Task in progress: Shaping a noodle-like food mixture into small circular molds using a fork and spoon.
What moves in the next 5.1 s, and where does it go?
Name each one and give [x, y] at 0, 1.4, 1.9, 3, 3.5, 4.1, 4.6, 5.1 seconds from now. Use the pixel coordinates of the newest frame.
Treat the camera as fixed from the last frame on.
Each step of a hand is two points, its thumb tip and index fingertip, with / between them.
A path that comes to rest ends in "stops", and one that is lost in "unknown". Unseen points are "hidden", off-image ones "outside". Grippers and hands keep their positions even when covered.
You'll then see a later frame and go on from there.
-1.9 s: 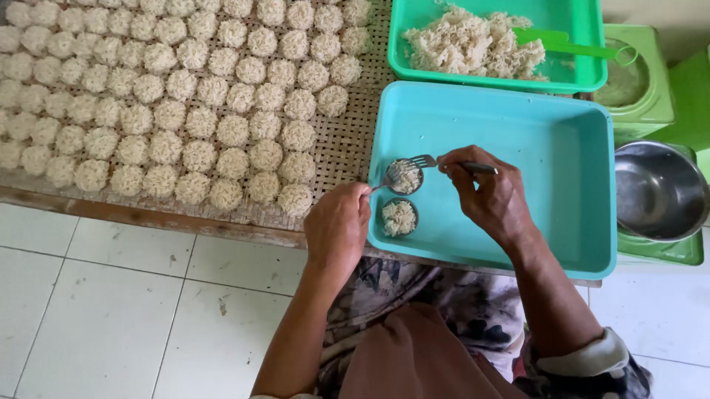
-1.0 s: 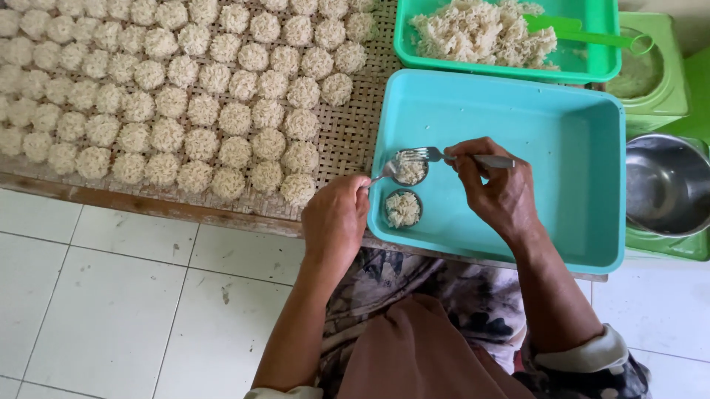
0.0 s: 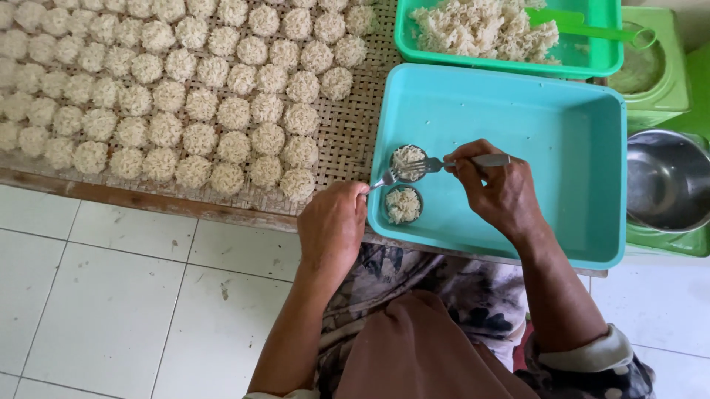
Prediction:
metal fork: [375, 185] [370, 185] [372, 182] [369, 205] [378, 211] [378, 209] [365, 214] [369, 213]
metal fork: [451, 164] [448, 167] [444, 170] [457, 183] [453, 196] [464, 197] [439, 195] [455, 190]
left hand: [360, 199]/[364, 189] [357, 196]/[361, 187] [359, 195]/[362, 186] [353, 219]/[357, 209] [364, 225]/[367, 215] [364, 222]/[368, 212] [347, 231]/[352, 221] [355, 226]/[361, 215]
right hand: [462, 161]/[451, 161] [455, 168]/[443, 169] [454, 170]/[444, 170] [469, 182]/[457, 180] [460, 201]/[450, 200] [473, 197]/[462, 194] [443, 194]/[434, 193] [463, 192]/[450, 190]

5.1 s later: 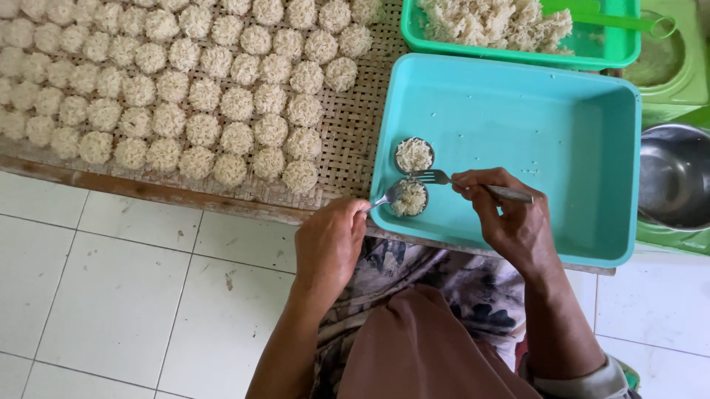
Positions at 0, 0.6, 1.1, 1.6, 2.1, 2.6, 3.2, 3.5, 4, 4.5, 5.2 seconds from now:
metal fork: [464, 183] [447, 189] [458, 188] [440, 192] [465, 184] [465, 186] [463, 186] [457, 187] [462, 194] [465, 200] [455, 200]
right hand: [472, 184]/[458, 183] [451, 187]/[444, 188] [461, 186]/[452, 185] [441, 193]/[433, 193] [471, 187]/[459, 183] [474, 185]/[462, 183] [466, 187]/[457, 185] [461, 187]/[455, 188] [467, 191]/[454, 194] [470, 200]/[463, 199] [461, 196]/[452, 199]

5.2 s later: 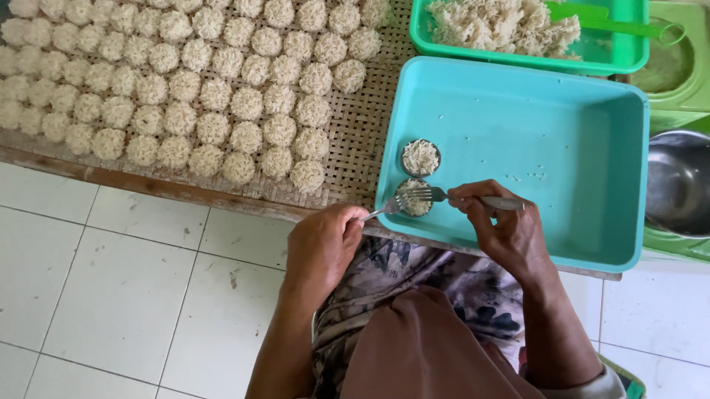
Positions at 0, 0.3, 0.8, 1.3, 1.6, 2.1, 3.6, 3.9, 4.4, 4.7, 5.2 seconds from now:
metal fork: [459, 198] [464, 193] [472, 201] [466, 202] [470, 203] [471, 207] [451, 212] [444, 212] [456, 208] [460, 204] [470, 212]
right hand: [465, 195]/[456, 197] [471, 194]/[460, 191] [478, 199]/[470, 199] [474, 199]/[464, 202] [474, 202]/[465, 208] [475, 204]/[466, 209] [453, 213]/[444, 217] [449, 215]/[439, 220] [460, 211]/[451, 211] [466, 201]/[455, 206] [476, 209]/[465, 214]

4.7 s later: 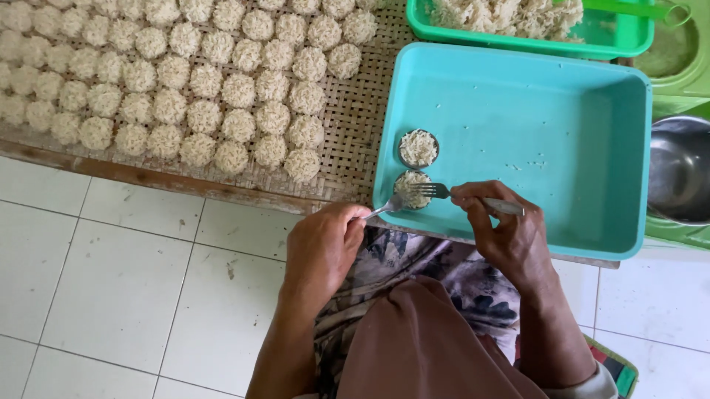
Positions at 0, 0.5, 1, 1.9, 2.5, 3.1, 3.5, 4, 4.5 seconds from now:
metal fork: [375, 212] [381, 212] [382, 207] [379, 202] [379, 209] [377, 199] [375, 197] [380, 200] [368, 198]
metal fork: [461, 196] [472, 205] [479, 192] [456, 190] [466, 200] [458, 185] [458, 189] [448, 190] [460, 192]
left hand: [359, 224]/[366, 214] [361, 224]/[368, 215] [365, 218]/[370, 209] [363, 214]/[368, 205] [361, 221]/[368, 213] [361, 209]/[366, 202] [359, 208]/[364, 198] [366, 210]/[369, 200] [351, 212]/[357, 201]
right hand: [468, 193]/[457, 199] [478, 202]/[466, 207] [484, 193]/[472, 193] [460, 192]/[450, 199] [475, 200]/[467, 213] [463, 189]/[451, 192] [466, 193]/[460, 208] [453, 198]/[441, 187] [469, 191]/[456, 194]

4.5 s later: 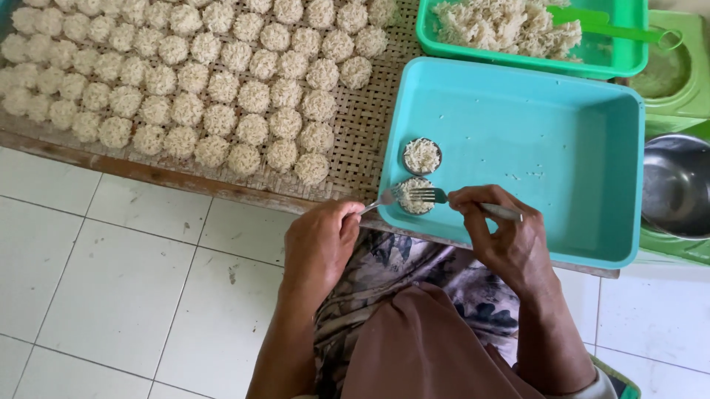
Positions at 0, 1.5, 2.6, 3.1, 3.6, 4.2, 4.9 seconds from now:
metal fork: [371, 206] [469, 149] [399, 164] [398, 170] stops
metal fork: [459, 201] [456, 164] [383, 184] stops
left hand: [355, 219]/[360, 209] [445, 154]/[447, 168] [386, 183]/[391, 174] [387, 183]/[394, 173] stops
right hand: [468, 200]/[456, 203] [474, 183]/[452, 170] [484, 160]/[478, 145] [442, 155]/[444, 159] [549, 63]/[552, 57] [567, 43]/[574, 23] [560, 40]/[571, 14]

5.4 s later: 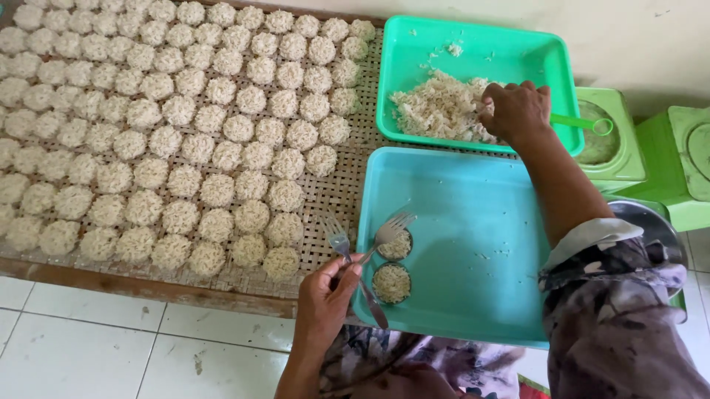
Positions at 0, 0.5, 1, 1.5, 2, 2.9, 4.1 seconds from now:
right hand: [484, 113]/[491, 102] [490, 116]/[497, 108] [502, 99]/[509, 95] [428, 224]/[418, 208] [400, 227]/[404, 225] [470, 112]/[465, 106] [448, 106]/[460, 97]

